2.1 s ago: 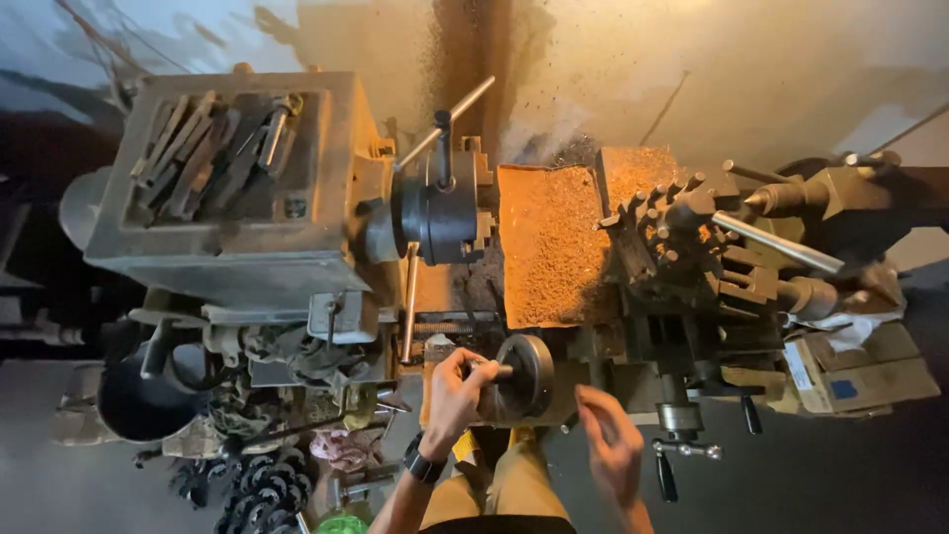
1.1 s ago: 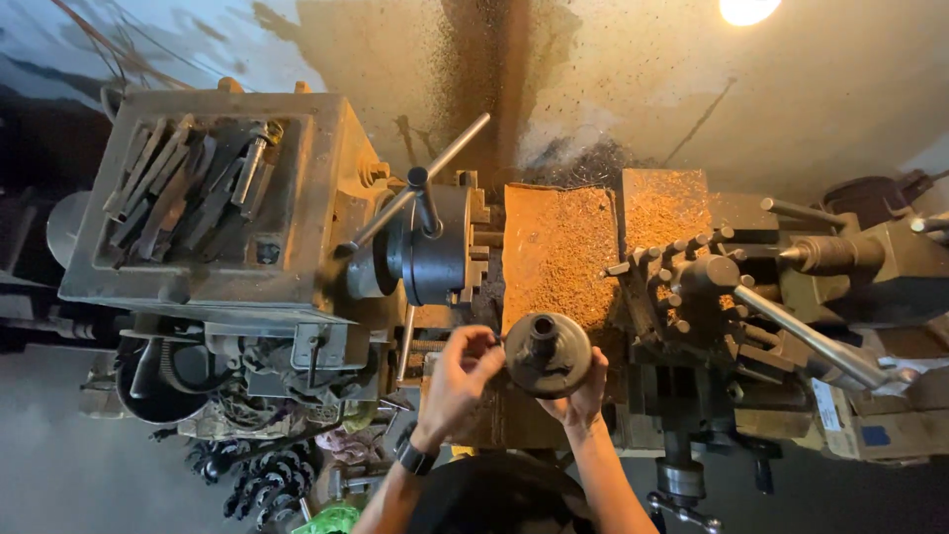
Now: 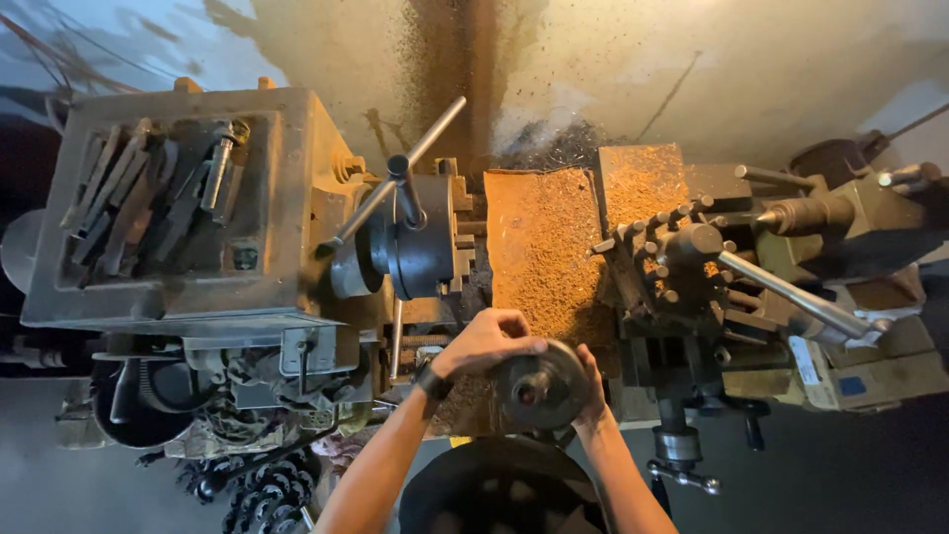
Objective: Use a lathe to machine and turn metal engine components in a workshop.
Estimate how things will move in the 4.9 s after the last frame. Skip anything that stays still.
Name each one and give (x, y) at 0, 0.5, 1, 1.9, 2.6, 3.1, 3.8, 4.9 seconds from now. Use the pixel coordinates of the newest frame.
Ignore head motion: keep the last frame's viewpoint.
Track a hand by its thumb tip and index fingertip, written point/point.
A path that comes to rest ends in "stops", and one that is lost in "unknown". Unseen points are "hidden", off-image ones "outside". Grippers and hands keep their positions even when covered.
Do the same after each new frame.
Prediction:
round metal clutch drum with shaft: (540, 386) (562, 335) (558, 341) (558, 347) (552, 303) (503, 238) (507, 213) (493, 218)
T-handle chuck key: (399, 171) (399, 171) (399, 171) (399, 171) (399, 171) (404, 167) (411, 180) (410, 209)
left hand: (539, 346)/(529, 344) (524, 385)/(535, 354) (575, 398)/(574, 340) (586, 431)/(589, 390) (463, 353)/(462, 346) (380, 241)/(353, 208) (361, 241)/(353, 215) (323, 246)/(342, 226)
right hand: (583, 347)/(544, 348) (611, 323)/(563, 309) (605, 331)/(562, 323) (605, 336)/(563, 327) (597, 293)/(539, 283) (507, 248)/(514, 213) (515, 225)/(518, 193) (496, 230)/(498, 201)

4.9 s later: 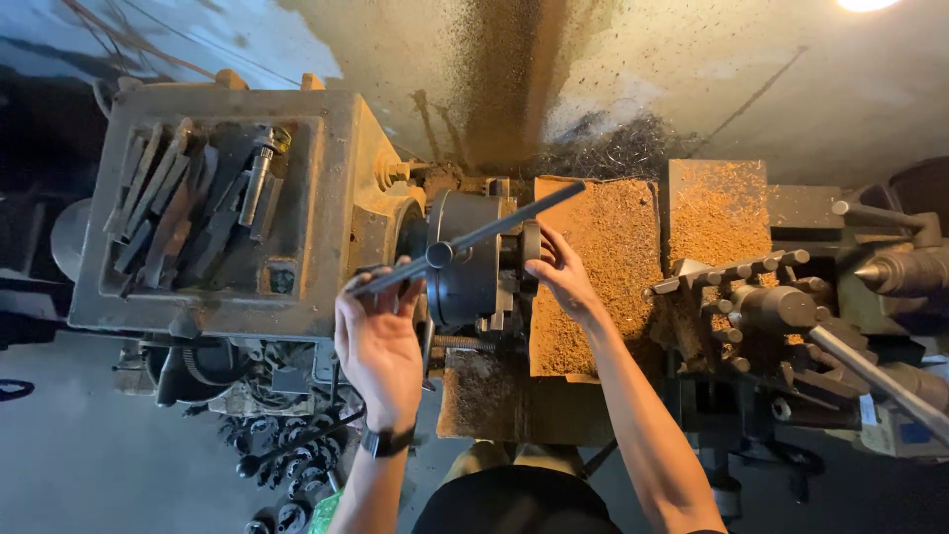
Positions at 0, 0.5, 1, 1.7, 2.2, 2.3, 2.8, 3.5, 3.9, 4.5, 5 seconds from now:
T-handle chuck key: (439, 255) (430, 225) (446, 210) (627, 475) (644, 501) (650, 499) (658, 484) (637, 490) (597, 455) (495, 217) (436, 245)
small black power switch lever: hidden hidden hidden (345, 363) (306, 360) (304, 364) (320, 372) (325, 378) (325, 378) (325, 378) hidden
left hand: (342, 305)/(364, 281) (367, 161)/(387, 179) (398, 141)/(413, 149) (381, 370)/(344, 366) (321, 358)/(314, 375) (324, 361)/(313, 378) (331, 387)/(312, 372) (517, 414)/(515, 405) (490, 422)/(485, 411) (441, 431)/(440, 421) (391, 267)/(373, 220)
right hand: (530, 265)/(535, 223) (525, 270)/(533, 221) (450, 286)/(460, 206) (597, 458)/(595, 446) (607, 486)/(606, 471) (609, 486)/(607, 472) (609, 472)/(607, 460) (594, 464)/(592, 453) (586, 444)/(573, 420) (483, 235)/(468, 216) (467, 260)/(473, 198)

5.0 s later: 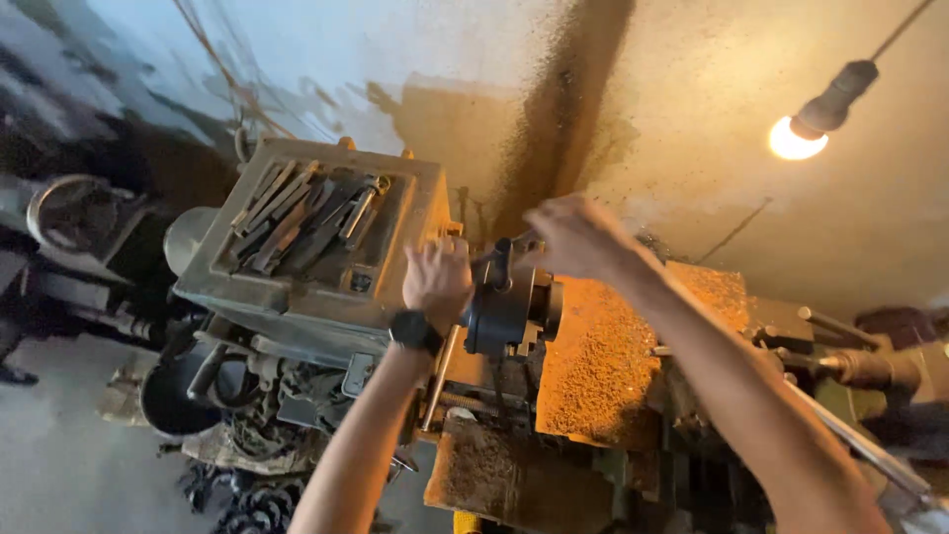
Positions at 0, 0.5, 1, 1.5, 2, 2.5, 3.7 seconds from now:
T-handle chuck key: (504, 248) (522, 220) (524, 298) (460, 394) (518, 405) (503, 405) hidden
left hand: (461, 268)/(457, 230) (475, 216)/(465, 212) (520, 327)/(515, 302) (456, 414)/(445, 418) (485, 442)/(477, 430) outside unknown
right hand: (519, 270)/(528, 227) (528, 230)/(567, 225) (584, 358)/(594, 344) outside outside outside outside

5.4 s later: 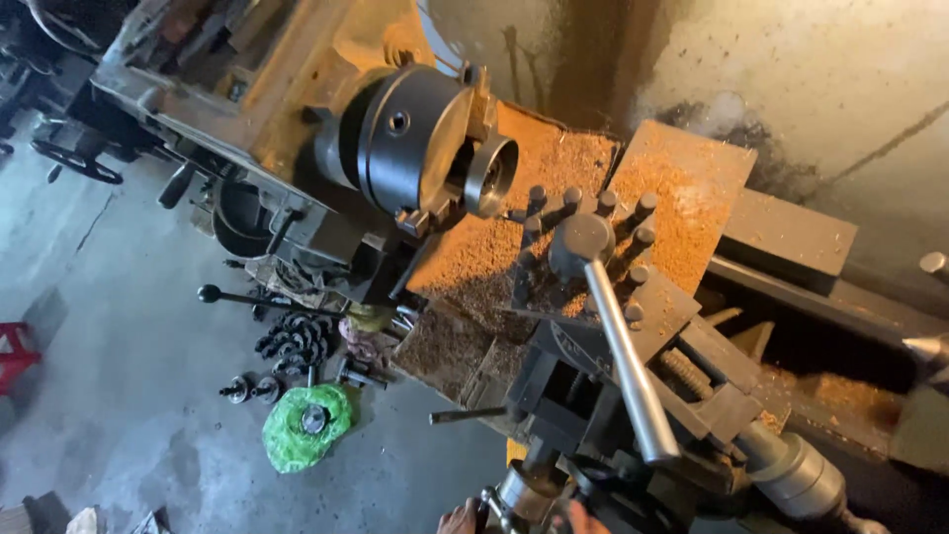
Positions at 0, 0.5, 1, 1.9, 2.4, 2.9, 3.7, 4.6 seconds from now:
small black power switch lever: (280, 231) (290, 208) (319, 218) stops
silver cross-slide crank with black handle: (501, 512) (496, 480) (496, 480) (493, 518) (488, 491) (500, 483) (512, 480) (520, 486)
black carriage handwheel: (611, 497) (609, 465) (609, 465) (618, 498) (614, 481) (609, 463) stops
left hand: (491, 504)/(477, 492) (287, 214)/(268, 212) (347, 280)/(339, 276) (493, 490)/(501, 490) (508, 472)/(517, 471) (536, 474)/(495, 451) (513, 485)/(504, 466) (523, 490)/(493, 459)

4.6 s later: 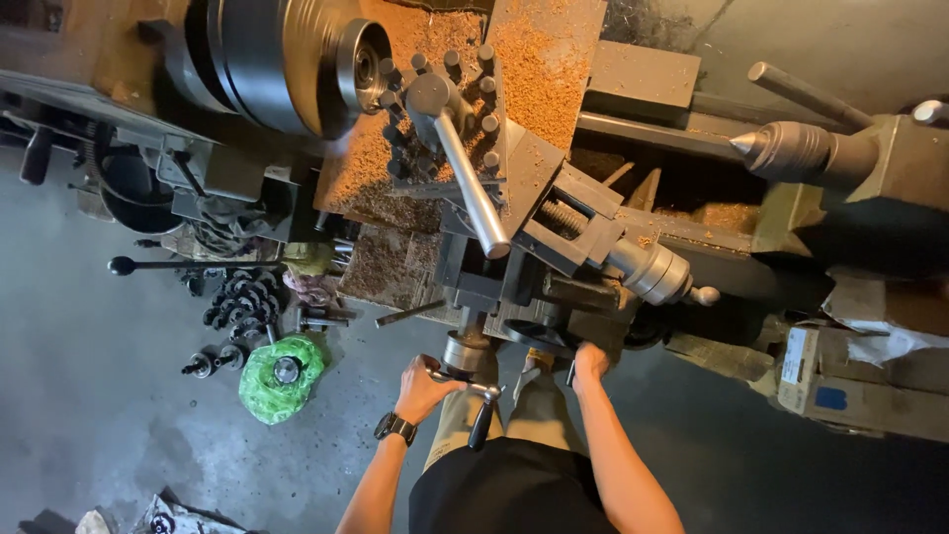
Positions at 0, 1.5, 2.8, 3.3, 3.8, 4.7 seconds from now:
left hand: (465, 386)/(435, 368) (459, 396)/(428, 375) (525, 316)/(509, 331) (535, 329)/(522, 341) (520, 328)/(523, 332) (523, 327)/(509, 327)
right hand: (588, 341)/(587, 337) (586, 352)/(584, 343) (565, 346)/(579, 333) (556, 345)/(568, 344) (567, 355)/(577, 345) (569, 354)/(582, 336)

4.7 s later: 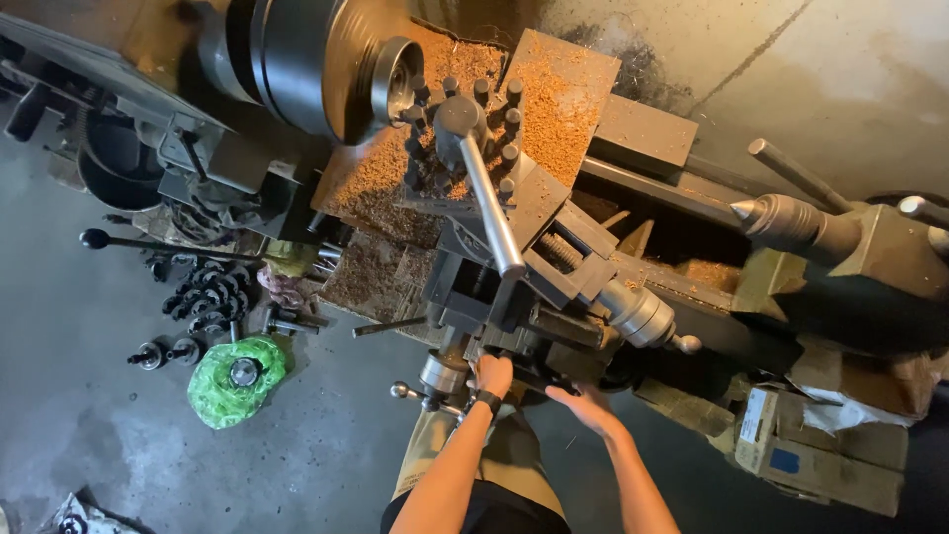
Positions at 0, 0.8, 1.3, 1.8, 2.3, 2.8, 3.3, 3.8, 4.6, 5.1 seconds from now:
black carriage handwheel: (531, 371) (531, 374) (522, 371) (519, 369) (513, 373) (507, 373) (503, 366) (504, 365) (504, 363) (518, 354)
left hand: (504, 357)/(490, 355) (508, 360)/(488, 353) (523, 370)/(488, 361) (508, 359)/(484, 354) (500, 365)/(471, 351) (430, 396)/(426, 381) (425, 403)/(401, 374) (429, 412)/(401, 364) (436, 413)/(405, 365) (437, 410)/(404, 367)
right hand: (550, 390)/(563, 374) (548, 392)/(558, 383) (528, 386)/(539, 382) (533, 388)/(542, 374) (514, 381)/(535, 392) (498, 378)/(532, 393) (491, 374)/(528, 388) (486, 370)/(523, 379) (480, 363)/(520, 367) (545, 351)/(556, 365)

